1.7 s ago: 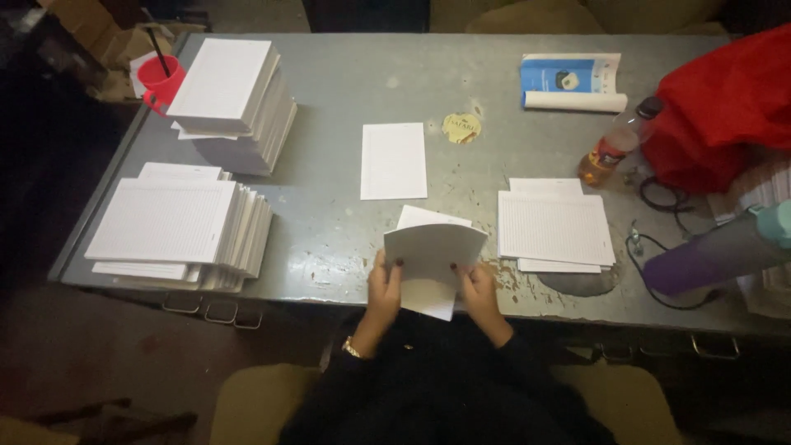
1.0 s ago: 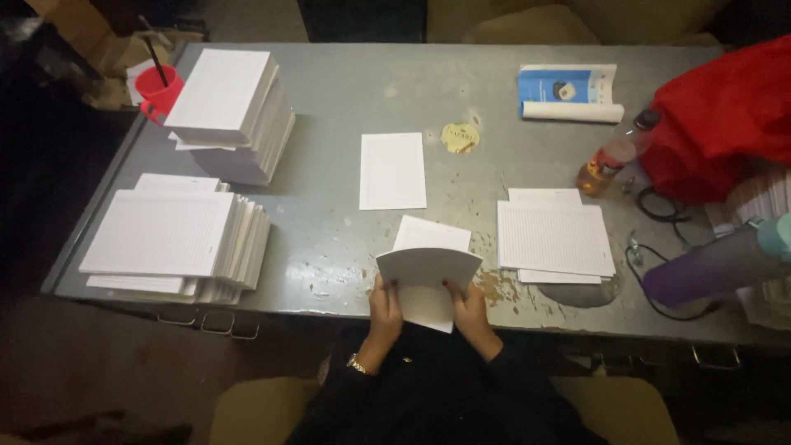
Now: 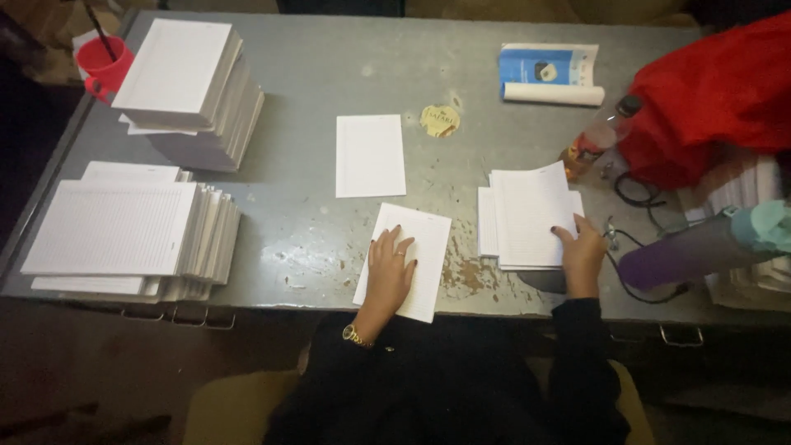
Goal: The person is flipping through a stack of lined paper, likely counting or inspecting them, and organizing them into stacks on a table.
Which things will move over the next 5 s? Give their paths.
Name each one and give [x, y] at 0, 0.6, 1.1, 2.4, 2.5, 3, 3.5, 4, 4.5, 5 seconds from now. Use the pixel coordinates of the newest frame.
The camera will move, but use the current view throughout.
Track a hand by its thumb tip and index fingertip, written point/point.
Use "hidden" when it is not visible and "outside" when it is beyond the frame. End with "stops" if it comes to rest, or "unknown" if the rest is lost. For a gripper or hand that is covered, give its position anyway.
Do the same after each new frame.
sheaf of lined paper: [404, 262] [422, 264] [400, 266] [420, 271] [419, 270] [418, 266] [422, 270] [421, 274] [394, 275] [368, 255]
left hand: [413, 262]/[412, 241] [412, 284]/[422, 268] [398, 268]/[412, 255] [374, 280]/[387, 281] [373, 278]/[388, 278] [371, 282]/[386, 280] [368, 284]/[383, 278] [375, 279]/[388, 270] [409, 256]/[412, 243] [405, 244]/[415, 257]
right hand: [555, 228]/[574, 216] [438, 325]/[437, 332] [429, 260]/[432, 237] [447, 268]/[445, 257] [450, 268]/[448, 257] [454, 268]/[448, 258] [456, 272]/[449, 263] [451, 273]/[447, 266] [435, 265]/[437, 252] [422, 263]/[421, 235]

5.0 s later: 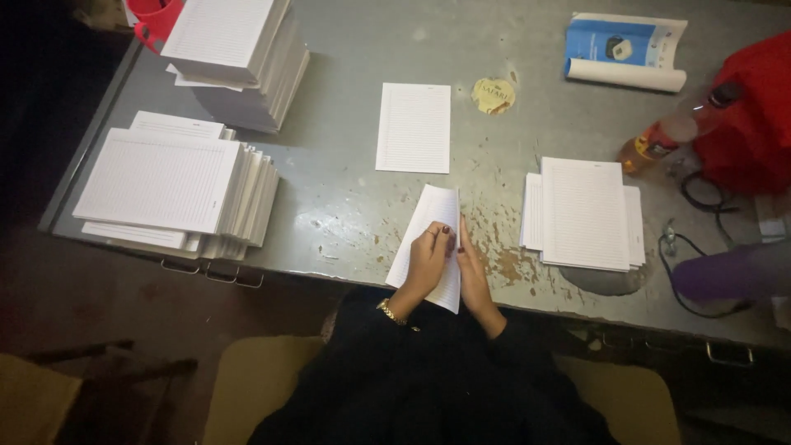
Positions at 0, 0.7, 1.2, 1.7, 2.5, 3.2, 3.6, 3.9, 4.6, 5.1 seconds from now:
sheaf of lined paper: [429, 247] [430, 238] [432, 233] stops
left hand: [444, 227]/[453, 241] [457, 243]/[454, 234] [459, 241]/[457, 234] [455, 238]/[454, 222] [459, 234]/[457, 225] [458, 234]/[457, 223] [451, 232]/[437, 199] [457, 234]/[459, 228] stops

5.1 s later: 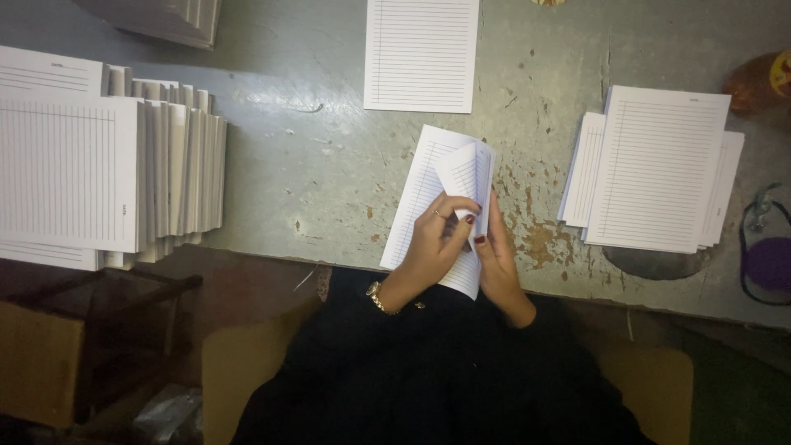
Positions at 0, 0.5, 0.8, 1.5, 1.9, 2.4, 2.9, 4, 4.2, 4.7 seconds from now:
left hand: [473, 218]/[480, 209] [481, 222]/[480, 207] [473, 218]/[465, 185] [483, 225]/[479, 218] [481, 223]/[480, 218] [471, 220]/[480, 218] [483, 223]/[479, 216] [481, 221]/[481, 214] [481, 221]/[482, 215] [462, 223]/[450, 182]

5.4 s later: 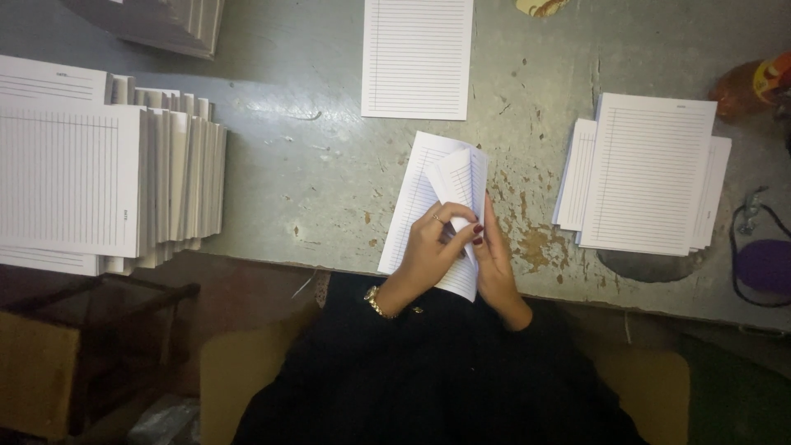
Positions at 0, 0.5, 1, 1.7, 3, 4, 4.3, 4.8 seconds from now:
left hand: [481, 227]/[476, 222] [477, 225]/[474, 220] [476, 226]/[476, 220] [459, 223]/[468, 208] [476, 225]/[472, 211] stops

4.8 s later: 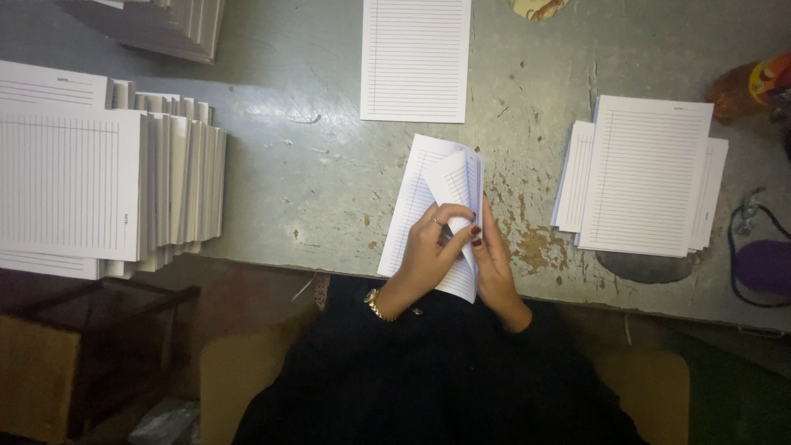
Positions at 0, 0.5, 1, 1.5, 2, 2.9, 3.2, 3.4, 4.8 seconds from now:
sheaf of lined paper: [434, 218] [435, 217] [434, 216] [433, 217] [433, 218] [475, 236] stops
thin batch of lined paper: hidden hidden hidden hidden hidden [453, 281] [466, 288] [473, 273] [682, 262]
left hand: [475, 227]/[472, 216] [460, 225]/[472, 217] [478, 227]/[473, 219] [473, 226]/[472, 212] [470, 226]/[471, 221] [421, 246]/[390, 202] [414, 258]/[417, 237] [412, 249]/[417, 232] [434, 163]/[430, 126]
right hand: [478, 239]/[487, 198] [476, 238]/[486, 197] [479, 239]/[486, 198] [474, 237]/[484, 196] [476, 236]/[486, 195] [478, 260]/[482, 238] [485, 247]/[482, 230] [482, 243]/[473, 242] [597, 285]/[665, 266]

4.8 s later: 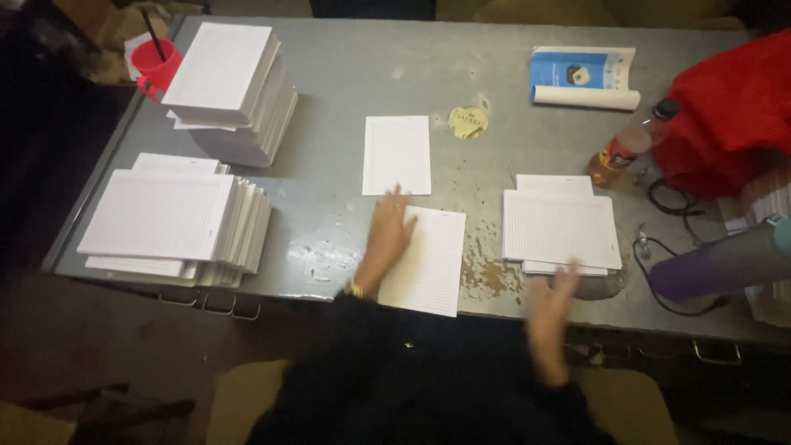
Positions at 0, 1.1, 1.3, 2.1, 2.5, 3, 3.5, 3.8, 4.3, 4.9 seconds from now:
sheaf of lined paper: [423, 260] [502, 216] [423, 241] [401, 275] [418, 283] [449, 267] [439, 277] [437, 279] [438, 279] [438, 266]
small stack of lined paper: [397, 155] [395, 237] [386, 261] [396, 214] [386, 240] [436, 224] hidden hidden hidden hidden
left hand: [415, 218]/[410, 194] [397, 283]/[392, 258] [373, 298]/[377, 304] [360, 295]/[374, 330] [389, 291]/[384, 287] [382, 277]/[364, 247] [395, 281]/[386, 264] [407, 280]/[395, 254] [396, 276]/[390, 260] [388, 278]/[383, 260]
right hand: [535, 281]/[578, 263] [520, 280]/[514, 294] [430, 288]/[413, 272] [428, 314]/[411, 290] [469, 301]/[448, 287] [489, 286]/[496, 277] [466, 286]/[473, 265] [459, 292]/[478, 239] [460, 280]/[467, 260] [475, 286]/[483, 266]

